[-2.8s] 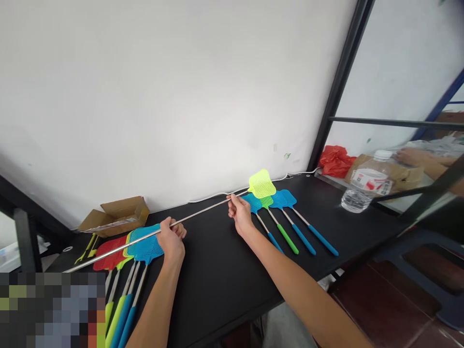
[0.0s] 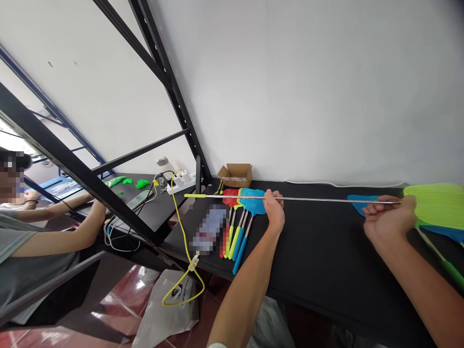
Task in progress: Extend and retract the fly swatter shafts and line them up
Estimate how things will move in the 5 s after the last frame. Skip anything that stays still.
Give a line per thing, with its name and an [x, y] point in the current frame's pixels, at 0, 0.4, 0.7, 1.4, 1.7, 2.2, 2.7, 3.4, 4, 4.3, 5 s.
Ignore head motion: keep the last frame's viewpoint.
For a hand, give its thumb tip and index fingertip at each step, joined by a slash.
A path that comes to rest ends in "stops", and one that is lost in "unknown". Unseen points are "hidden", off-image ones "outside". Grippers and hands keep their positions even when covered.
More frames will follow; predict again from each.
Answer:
yellow-green telescopic fly swatter: [304, 199] [310, 199] [297, 200] [290, 206] [290, 208] [295, 206] [321, 197] [321, 197] [318, 199] [320, 201] [323, 200]
left hand: [268, 187]/[274, 202] [283, 188]/[286, 206] [293, 189]/[293, 208] [303, 194]/[301, 214] [306, 197]/[316, 219] [311, 193]/[306, 213] [269, 186]/[273, 199] [274, 189]/[274, 200] [288, 191]/[287, 205] [297, 191]/[296, 209] [287, 189]/[288, 206]

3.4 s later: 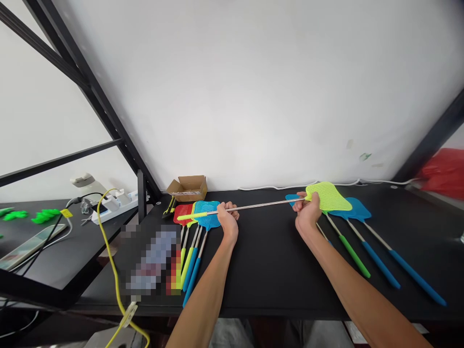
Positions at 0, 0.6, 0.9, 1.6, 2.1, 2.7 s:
yellow-green telescopic fly swatter: [265, 204] [262, 206] [264, 208] [267, 208] [267, 211] [273, 224]
left hand: [225, 202]/[226, 213] [237, 202]/[238, 216] [244, 201]/[246, 219] [237, 200]/[239, 216] [237, 200]/[240, 218] [253, 212]/[262, 233]
right hand: [317, 191]/[300, 194] [305, 193]/[288, 200] [297, 194]/[283, 202] [300, 194]/[285, 202] [298, 198]/[283, 206] [293, 209]/[274, 219]

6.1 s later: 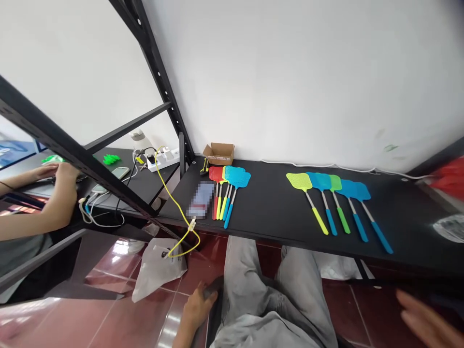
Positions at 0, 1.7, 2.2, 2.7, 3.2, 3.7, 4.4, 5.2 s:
blue telescopic fly swatter: [233, 195] [237, 196] [272, 198] [286, 193] [281, 197] stops

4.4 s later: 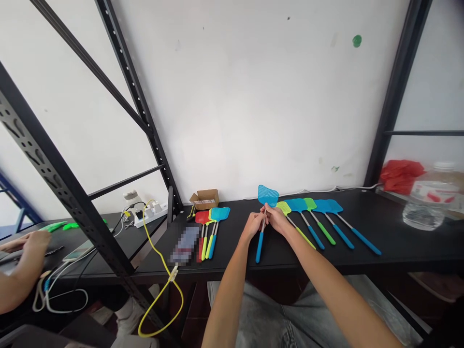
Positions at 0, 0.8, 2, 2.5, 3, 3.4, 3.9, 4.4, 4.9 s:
right hand: [265, 203]/[263, 210] [267, 203]/[266, 208] [264, 207]/[265, 214] [264, 208]/[265, 215] [264, 208]/[265, 214] [267, 204]/[266, 211] [278, 199]/[276, 205] [264, 207]/[266, 215] [278, 199]/[276, 206]

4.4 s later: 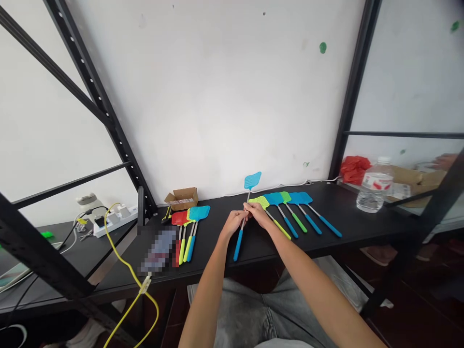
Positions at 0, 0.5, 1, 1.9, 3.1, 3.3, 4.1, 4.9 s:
blue telescopic fly swatter: [244, 215] [250, 213] [245, 200] [247, 205] [243, 204] [243, 205] [250, 205] [253, 205]
left hand: [249, 211]/[246, 222] [250, 214]/[247, 225] [233, 208]/[238, 205] [240, 207]/[238, 217] [224, 207]/[220, 215] [223, 205]/[221, 215] [226, 204]/[223, 216] [226, 207]/[222, 215]
right hand: [244, 203]/[246, 211] [257, 194]/[255, 202] [254, 196]/[252, 198] [244, 203]/[243, 214] [248, 200]/[247, 206] [246, 202]/[245, 207] [246, 202]/[244, 209] [244, 203]/[242, 210]

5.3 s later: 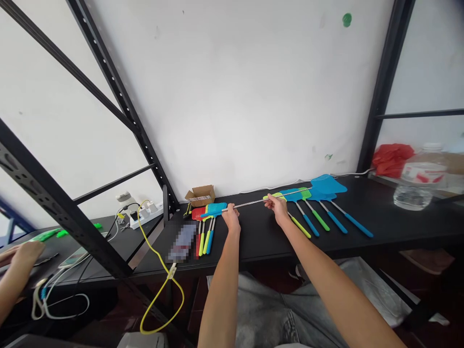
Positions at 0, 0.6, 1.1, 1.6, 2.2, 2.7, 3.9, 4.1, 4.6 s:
blue telescopic fly swatter: [270, 198] [259, 203] [260, 201] [261, 200] [263, 200] [249, 203] [226, 206] stops
left hand: [234, 204]/[230, 213] [250, 201]/[244, 213] [242, 201]/[237, 211] [237, 201]/[233, 210] [215, 205]/[220, 212] unknown
right hand: [267, 193]/[266, 201] [263, 196]/[261, 205] [269, 192]/[267, 202] [274, 190]/[270, 199] [282, 188]/[276, 196] [262, 197]/[260, 205] [274, 191]/[269, 196] stops

